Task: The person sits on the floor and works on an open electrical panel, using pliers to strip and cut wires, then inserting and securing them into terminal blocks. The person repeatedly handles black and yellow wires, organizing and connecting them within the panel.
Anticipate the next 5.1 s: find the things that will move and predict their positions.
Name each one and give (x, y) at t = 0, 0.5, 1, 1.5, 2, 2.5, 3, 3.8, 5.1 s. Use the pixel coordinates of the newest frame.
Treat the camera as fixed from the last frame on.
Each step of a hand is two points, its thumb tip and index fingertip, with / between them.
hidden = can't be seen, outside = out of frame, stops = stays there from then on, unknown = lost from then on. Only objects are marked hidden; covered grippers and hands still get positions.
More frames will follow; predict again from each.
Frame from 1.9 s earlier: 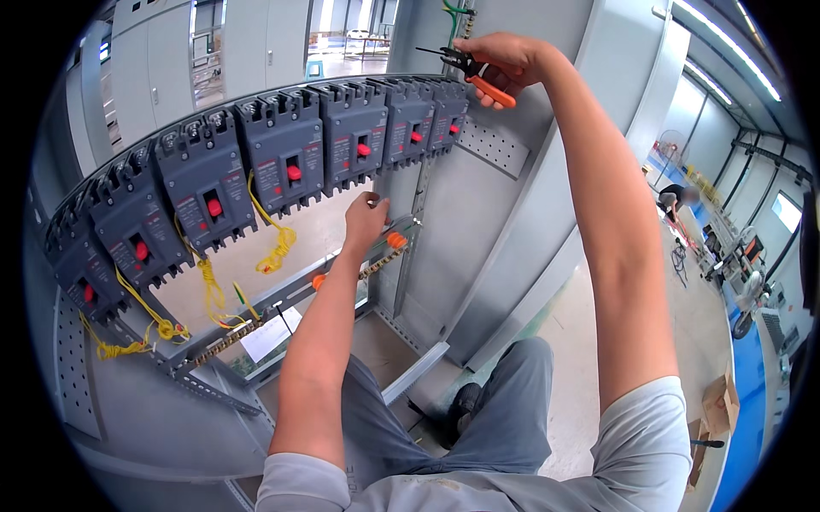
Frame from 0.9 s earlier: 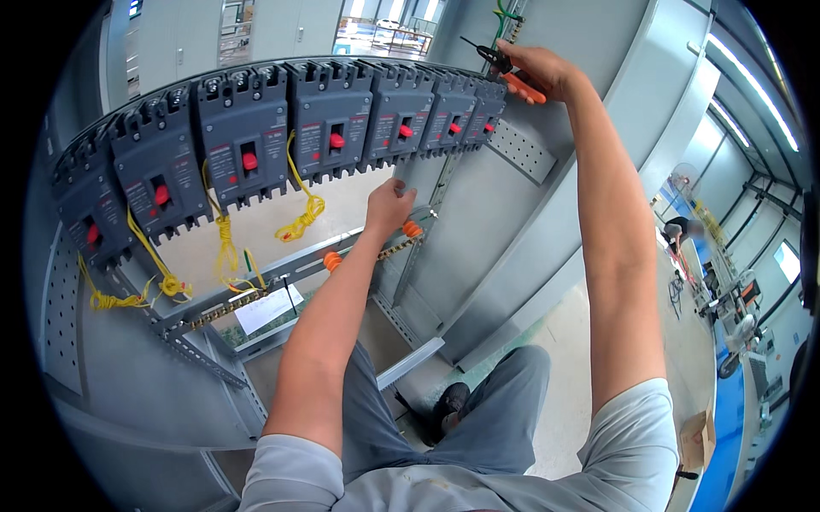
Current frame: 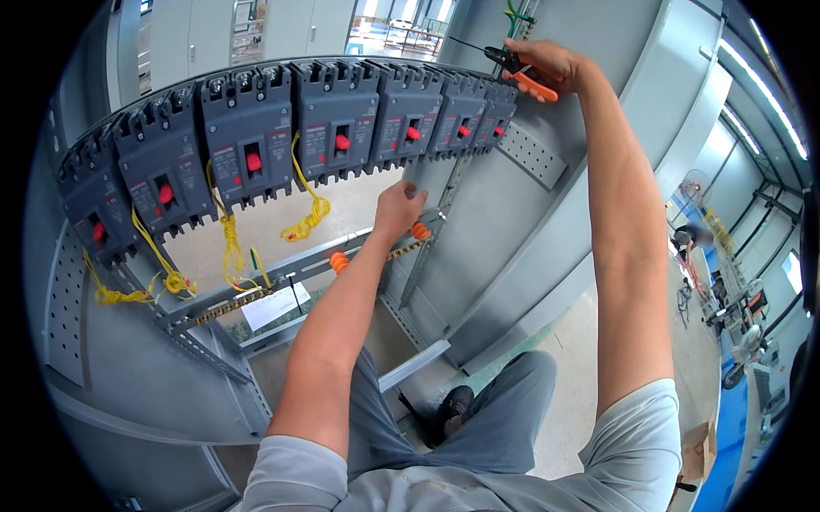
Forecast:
orange-handled wire stripper pliers: (520, 70) (514, 76) (514, 74) (522, 67) (447, 257) (339, 314) (307, 290) (305, 283) (424, 391)
black cable tie tail: (296, 297) (296, 297) (296, 297) (296, 297) (296, 297) (296, 297) (296, 297) (292, 303) (411, 384)
left hand: (423, 194)/(412, 190) (424, 195)/(413, 191) (423, 195)/(412, 191) (425, 194)/(414, 190) (308, 187)/(303, 179) (249, 230)/(244, 235) stops
right hand: (504, 41)/(509, 77) (506, 47)/(507, 82) (502, 44)/(505, 78) (509, 34)/(513, 69) (452, 257)/(434, 254) (334, 327)/(339, 327) (316, 301)/(327, 298) (317, 292)/(322, 287) (423, 397)/(423, 390)

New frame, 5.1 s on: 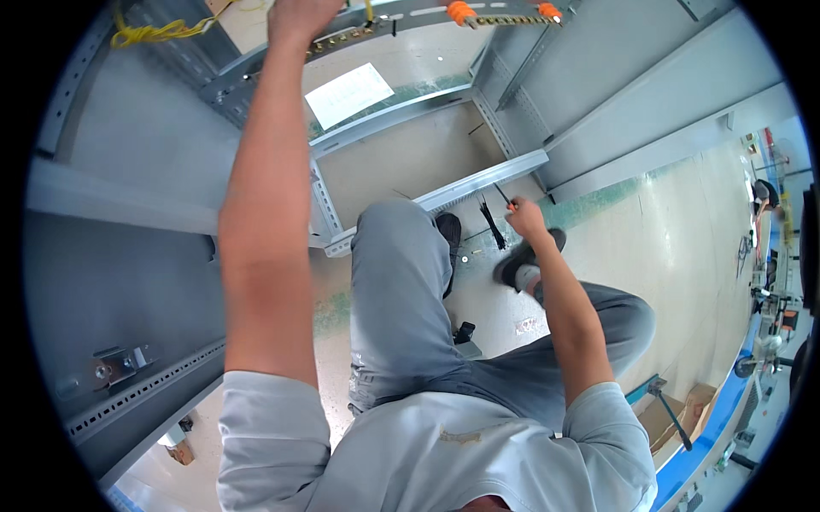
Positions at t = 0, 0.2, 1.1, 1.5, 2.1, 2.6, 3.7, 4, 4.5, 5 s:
orange-handled wire stripper pliers: (512, 207) (507, 231) (492, 241) (490, 242) (492, 247) (493, 244) (518, 211) (472, 311) (404, 452) (237, 474)
white paper sheet: (348, 95) (348, 95) (348, 95) (348, 95) (378, 91) (371, 89) (399, 163) stops
bundle of black cable ties: (492, 224) (492, 224) (492, 224) (491, 223) (491, 226) (492, 224) (509, 196) (440, 296) (312, 461) (206, 471)
left hand: outside outside (349, 121)/(331, 111) (337, 122)/(304, 116) (385, 115)/(365, 96) (361, 105)/(360, 93) (491, 216)/(484, 205) (452, 298)/(461, 290) (316, 465)/(331, 447) (203, 475)/(206, 463)
right hand: (510, 214)/(511, 206) (503, 243)/(512, 234) (491, 249)/(499, 240) (489, 253)/(499, 242) (492, 256)/(501, 243) (492, 254)/(500, 242) (499, 220)/(506, 205) (440, 332)/(453, 290) (375, 458)/(376, 433) (237, 477)/(220, 461)

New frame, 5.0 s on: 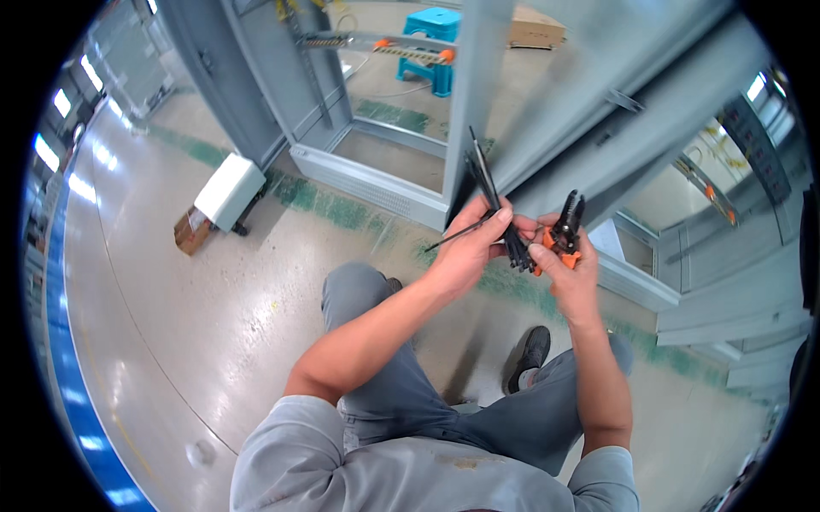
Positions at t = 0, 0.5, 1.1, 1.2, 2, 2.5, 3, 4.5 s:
orange-handled wire stripper pliers: (562, 238) (516, 203) (531, 193) (532, 193) (485, 161) (395, 123) (388, 119) (333, 193)
bundle of black cable ties: (498, 211) (410, 155) (462, 152) (468, 151) (408, 228) (388, 243) (380, 227) (332, 172)
single long black cable tie: hidden (477, 191) (498, 157) (499, 157) (469, 110) (383, 92) (388, 94) (404, 91)
left hand: (505, 207)/(512, 208) (417, 148)/(424, 155) (473, 160)/(476, 165) (475, 162)/(479, 166) (407, 236)/(409, 233) (374, 245)/(378, 243) (374, 225)/(388, 223) (393, 93)/(400, 98)
right hand: (535, 245)/(544, 220) (507, 218)/(508, 195) (521, 204)/(525, 184) (520, 206)/(525, 186) (474, 171)/(483, 153) (385, 133)/(396, 119) (379, 126)/(393, 118) (408, 116)/(399, 122)

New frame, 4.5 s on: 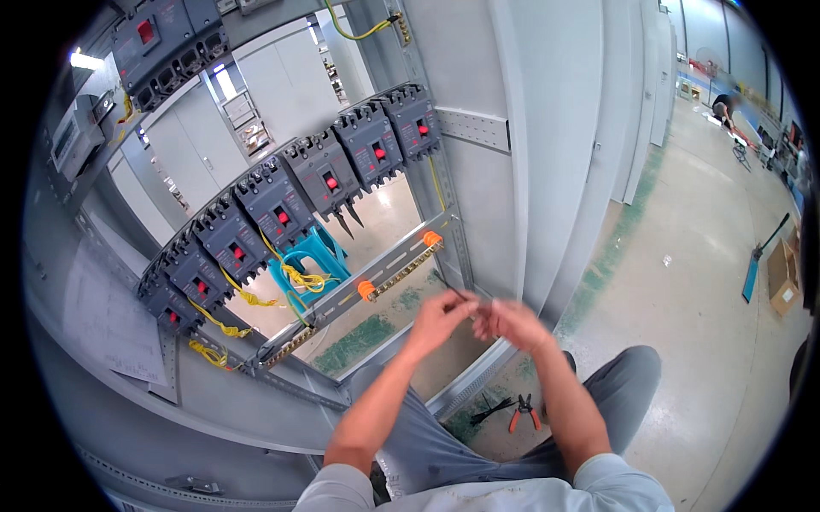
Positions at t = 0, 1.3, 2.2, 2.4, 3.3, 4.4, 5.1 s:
single long black cable tie: (461, 296) (446, 68) (434, 56) (434, 61) (430, 53) (425, 57) (419, 54)
left hand: (473, 305)/(476, 302) (412, 55)/(412, 64) (412, 60)/(413, 51) (415, 63)/(419, 57) (411, 63)/(412, 48) (414, 63)/(417, 61) (411, 58)/(416, 60)
right hand: (494, 306)/(480, 320) (487, 80)/(493, 82) (466, 81)/(466, 79) (466, 84)/(466, 82) (456, 70)/(457, 68) (444, 63)/(444, 59) (423, 59)/(426, 55)

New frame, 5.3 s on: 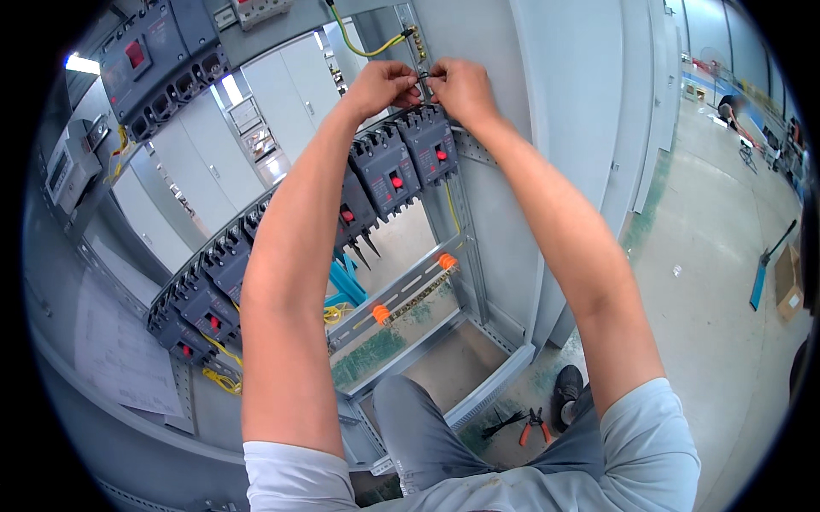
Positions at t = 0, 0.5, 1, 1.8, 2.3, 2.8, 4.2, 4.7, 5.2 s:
left hand: (415, 78)/(418, 81) (418, 80)/(421, 82) (416, 79)/(421, 81) (419, 78)/(422, 80) (414, 65)/(412, 57) (421, 61)/(417, 59) (423, 77)/(415, 61) stops
right hand: (430, 78)/(433, 76) (428, 80)/(433, 78) (428, 78)/(431, 76) (428, 77)/(428, 78) (422, 89)/(425, 88) (440, 83)/(447, 87) (437, 81)/(437, 83) (434, 68)/(427, 70) (428, 72)/(421, 76)

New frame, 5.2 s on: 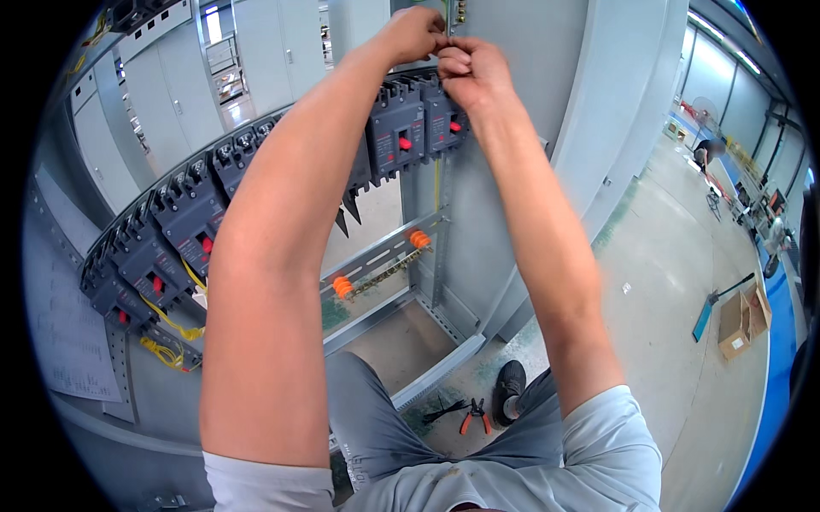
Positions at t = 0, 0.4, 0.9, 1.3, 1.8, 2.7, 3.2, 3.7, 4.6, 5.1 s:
single long black cable tie: (446, 42) (465, 50) stops
left hand: (441, 37)/(441, 27) (440, 49)/(433, 55) (419, 38)/(417, 39) (417, 43)/(410, 45) (430, 27)/(418, 14) outside outside outside outside outside
right hand: (457, 38)/(449, 39) (462, 49)/(455, 50) (488, 249)/(479, 261) (469, 326)/(469, 326) (474, 337)/(471, 331) stops

